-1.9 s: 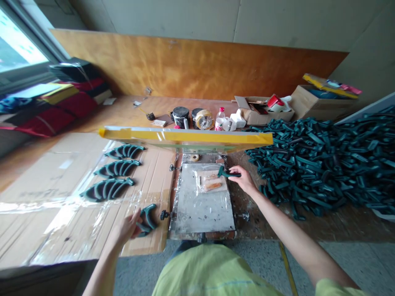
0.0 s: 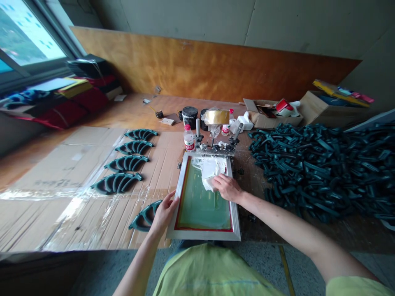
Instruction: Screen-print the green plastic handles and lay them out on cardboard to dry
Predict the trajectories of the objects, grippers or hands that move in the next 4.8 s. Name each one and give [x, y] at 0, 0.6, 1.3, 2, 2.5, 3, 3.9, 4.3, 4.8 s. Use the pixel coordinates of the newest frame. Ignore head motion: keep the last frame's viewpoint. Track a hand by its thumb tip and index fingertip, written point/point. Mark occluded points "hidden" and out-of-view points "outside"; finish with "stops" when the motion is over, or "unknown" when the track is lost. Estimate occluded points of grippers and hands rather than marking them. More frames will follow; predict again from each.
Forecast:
screen-printing frame with green mesh: [204, 196] [208, 183] [195, 142] [195, 142] [195, 142] [206, 185] [205, 196] [205, 197] [215, 143]
small squeegee: [213, 182] [216, 146] [216, 146] [216, 146] [216, 146] [216, 146] [212, 174] [214, 155] hidden
green plastic handle: hidden hidden [189, 200] [132, 231] hidden hidden [128, 233] stops
green plastic handle: hidden hidden hidden [271, 170] [211, 178] hidden hidden hidden [215, 179]
left hand: [179, 197]/[177, 192] [163, 168]/[173, 169] [189, 202]/[193, 206] [142, 226]/[137, 242] [158, 157]/[163, 163] [162, 169]/[173, 172] [179, 196]/[177, 191] [176, 192]/[174, 185] [160, 137]/[173, 145]
right hand: [218, 183]/[214, 184] [231, 145]/[232, 139] [206, 204]/[204, 200] [268, 171]/[268, 168] [209, 180]/[204, 174] unknown

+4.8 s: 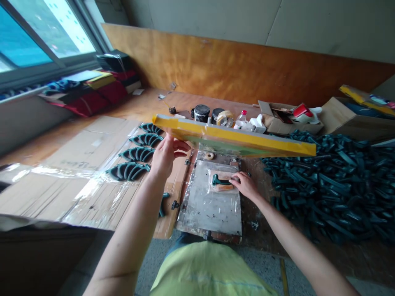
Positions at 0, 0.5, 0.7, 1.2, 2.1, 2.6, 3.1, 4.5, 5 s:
green plastic handle: [221, 180] [222, 180] [218, 181] [206, 195] hidden hidden [196, 202] [206, 206] [204, 202]
crumpled white tissue: hidden hidden hidden hidden hidden [239, 142] [268, 164] [218, 197] [234, 214]
left hand: [172, 132]/[183, 141] [176, 205]/[177, 205] [198, 202]/[201, 204] [210, 198]/[212, 202] unknown
right hand: [233, 179]/[234, 179] [228, 182]/[228, 182] [223, 188]/[223, 186] [215, 212]/[211, 206] [245, 152]/[243, 152] [238, 145]/[240, 146] [273, 159]/[270, 159] [218, 194]/[220, 192] [234, 209]/[236, 210]

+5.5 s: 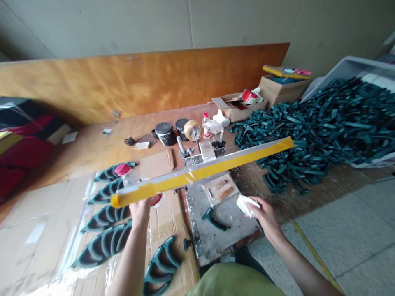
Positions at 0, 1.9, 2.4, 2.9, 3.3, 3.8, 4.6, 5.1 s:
green plastic handle: [214, 220] [214, 220] [214, 220] [214, 220] [212, 219] [231, 222] [237, 213] [245, 210]
crumpled white tissue: [247, 205] [242, 207] [243, 218] [246, 201] [239, 191] [223, 199] [244, 187] [236, 188]
clear bottle with red cap: hidden [175, 226] [174, 176] [174, 149] stops
right hand: [248, 204]/[246, 200] [251, 200]/[243, 201] [249, 213]/[245, 209] [251, 198]/[244, 195] [243, 191]/[237, 188] [240, 209]/[226, 207] [257, 196]/[247, 191] [254, 200]/[244, 192]

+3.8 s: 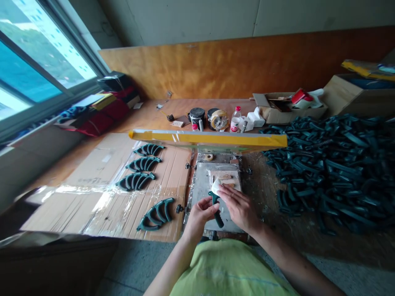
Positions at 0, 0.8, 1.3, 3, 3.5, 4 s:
green plastic handle: [216, 208] [223, 202] [232, 204] hidden [259, 182] [259, 156]
crumpled white tissue: [217, 186] [241, 184] [232, 181] hidden [234, 143] [234, 143]
left hand: [218, 205]/[213, 199] [226, 206]/[219, 200] [236, 204]/[227, 199] unknown
right hand: [227, 200]/[214, 191] [250, 198]/[238, 186] [244, 199]/[234, 185] [242, 139]/[243, 137] [259, 145]/[264, 141] unknown

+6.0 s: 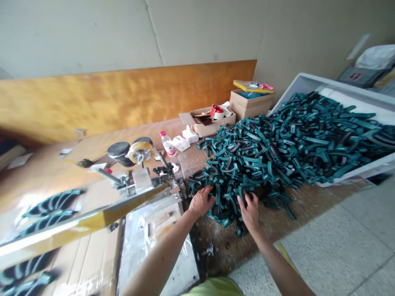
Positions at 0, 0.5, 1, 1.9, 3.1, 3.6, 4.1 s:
screen-printing frame with green mesh: [93, 222] [93, 222] [93, 222] [101, 264] [141, 263] [133, 270] [87, 242]
small squeegee: [143, 180] [143, 180] [143, 180] [143, 180] [147, 234] [134, 217] [127, 193]
green plastic handle: hidden [226, 195] [157, 225] hidden hidden hidden [157, 226]
loose bunch of green plastic handles: [226, 201] [196, 209] stops
left hand: [214, 198]/[214, 189] [133, 265]/[139, 258] outside outside/[35, 285] [94, 295]/[106, 274] outside/[99, 277] outside/[13, 263]
right hand: [240, 199]/[242, 191] [217, 202]/[221, 197] [156, 232]/[162, 223] [176, 198]/[178, 193] [158, 229]/[155, 236] [149, 223]/[138, 220] [169, 200]/[171, 195]

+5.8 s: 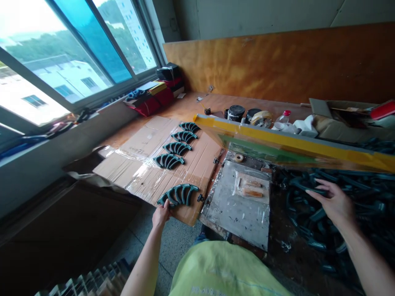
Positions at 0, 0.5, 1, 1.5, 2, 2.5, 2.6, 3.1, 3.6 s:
screen-printing frame with green mesh: [275, 146] [275, 146] [275, 146] [275, 146] [243, 179] [235, 197] stops
small squeegee: [258, 148] [258, 148] [258, 148] [258, 148] [258, 148] [251, 163] [250, 168] [248, 177] [254, 158]
green plastic handle: [171, 197] [166, 199] [147, 177] stops
green plastic handle: [164, 201] [161, 202] [144, 179] stops
green plastic handle: [316, 190] [247, 186] [246, 186] [242, 183] hidden hidden hidden hidden hidden
nested row of green plastic handles: [185, 194] [180, 193] [158, 178] stops
left hand: [169, 199]/[169, 210] [192, 197]/[182, 196] [164, 185]/[159, 181] [190, 157]/[189, 151] [198, 156]/[209, 161] [208, 190]/[207, 181] [208, 190]/[207, 182] [208, 189]/[208, 183] [207, 183]/[208, 177]
right hand: [308, 188]/[313, 182] [254, 189]/[250, 186] [254, 190]/[251, 187] [238, 192]/[236, 182] unknown

